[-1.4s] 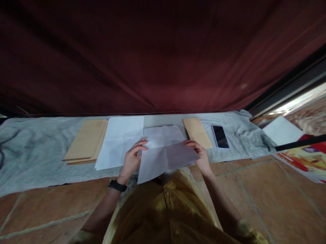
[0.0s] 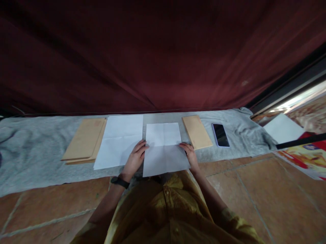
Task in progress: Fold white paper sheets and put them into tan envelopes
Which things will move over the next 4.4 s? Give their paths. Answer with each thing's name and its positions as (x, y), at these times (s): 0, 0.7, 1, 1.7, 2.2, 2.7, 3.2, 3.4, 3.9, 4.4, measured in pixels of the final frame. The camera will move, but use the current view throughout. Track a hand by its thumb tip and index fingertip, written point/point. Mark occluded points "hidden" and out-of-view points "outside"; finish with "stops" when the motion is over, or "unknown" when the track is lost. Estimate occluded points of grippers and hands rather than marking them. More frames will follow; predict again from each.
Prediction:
white paper sheet: (164, 148) (165, 137) stops
left hand: (145, 152)/(150, 149) (149, 146)/(147, 139) (149, 146)/(145, 137) (149, 147)/(146, 137) (163, 149)/(165, 141) (169, 150)/(170, 142) (166, 152)/(168, 142) (165, 151)/(166, 140) (162, 146)/(162, 136) (163, 140)/(163, 131)
right hand: (183, 152)/(178, 146) (183, 145)/(182, 141) (182, 146)/(183, 139) (181, 147)/(181, 139) (181, 147)/(180, 141) (181, 147)/(180, 141) (163, 143)/(161, 138) (163, 143)/(162, 137) (165, 144)/(165, 136) (166, 143)/(166, 135)

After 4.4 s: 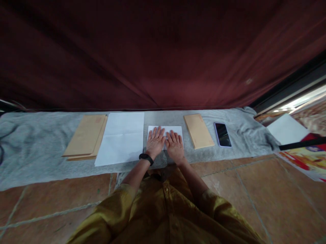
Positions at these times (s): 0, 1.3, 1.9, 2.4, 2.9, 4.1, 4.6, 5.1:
white paper sheet: (165, 137) (164, 138) (165, 138) (165, 137) (165, 138) (165, 135) (172, 129) (166, 137)
left hand: (164, 138)/(164, 130) (160, 138)/(154, 129) (160, 138)/(156, 129) (165, 139)/(164, 131) (157, 138)/(155, 131) (155, 137)/(150, 130) (153, 135)/(150, 131) (153, 143)/(149, 131)
right hand: (167, 141)/(167, 133) (164, 137)/(165, 130) (169, 138)/(171, 130) (170, 138)/(171, 130) (170, 138)/(172, 131) (158, 152)/(161, 136) (181, 133)/(173, 129) (173, 146)/(167, 151)

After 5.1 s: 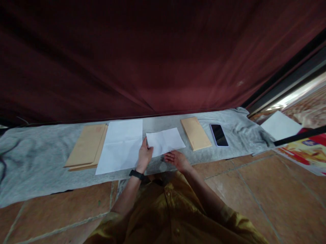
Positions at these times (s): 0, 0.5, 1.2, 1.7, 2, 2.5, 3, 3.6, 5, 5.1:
left hand: (152, 148)/(148, 137) (152, 147)/(151, 139) (165, 143)/(165, 137) (165, 142)/(165, 135) (164, 146)/(164, 139) (160, 149)/(165, 141) (160, 147)/(160, 138) (159, 144)/(154, 136) (157, 142)/(154, 135) (156, 142)/(152, 135)
right hand: (172, 149)/(166, 155) (169, 151)/(163, 147) (168, 157)/(162, 153) (168, 157)/(163, 155) (168, 155)/(163, 155) (166, 149)/(161, 146) (162, 143)/(161, 136) (171, 142)/(172, 135) (168, 141)/(169, 133) (168, 141)/(170, 133)

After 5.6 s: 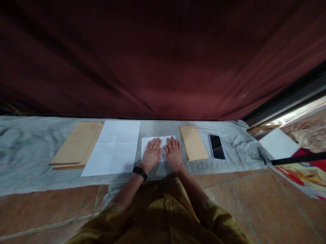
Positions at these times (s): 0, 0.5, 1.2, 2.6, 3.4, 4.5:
left hand: (161, 150)/(162, 142) (158, 150)/(158, 142) (155, 149)/(152, 140) (156, 151)/(155, 141) (159, 153)/(161, 145) (158, 158)/(162, 151)
right hand: (166, 147)/(168, 140) (160, 145)/(159, 139) (166, 148)/(168, 140) (168, 150)/(171, 141) (169, 150)/(172, 141) (161, 170)/(158, 162)

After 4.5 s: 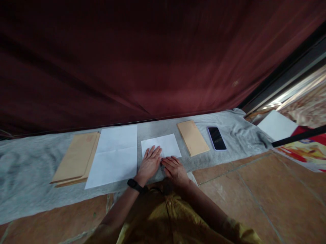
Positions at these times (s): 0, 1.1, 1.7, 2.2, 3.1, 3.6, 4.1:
white paper sheet: (160, 148) (161, 149) (165, 149) (167, 136) (162, 157) (163, 153) (162, 152)
left hand: (160, 158)/(162, 151) (160, 143)/(160, 137) (158, 142)/(156, 143) (154, 141)/(151, 141) (148, 165)/(154, 160) (152, 160)/(151, 161) (152, 159)/(150, 162)
right hand: (164, 170)/(160, 163) (171, 175)/(165, 169) (172, 171)/(167, 166) (176, 148)/(175, 147) (177, 164)/(170, 158) (174, 159)/(175, 151) (174, 156)/(175, 148)

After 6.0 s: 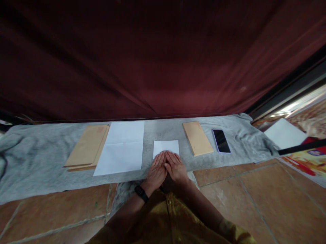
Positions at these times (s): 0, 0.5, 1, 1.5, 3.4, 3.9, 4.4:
left hand: (165, 168)/(168, 156) (164, 171)/(161, 157) (162, 172)/(159, 157) (162, 171)/(159, 157) (166, 159)/(163, 148) (164, 156)/(165, 148) (162, 150)/(161, 150)
right hand: (166, 165)/(164, 154) (172, 169)/(172, 157) (178, 166)/(176, 156) (174, 144)/(172, 141) (175, 150)/(177, 150) (181, 147)/(178, 148) (178, 149)/(178, 148)

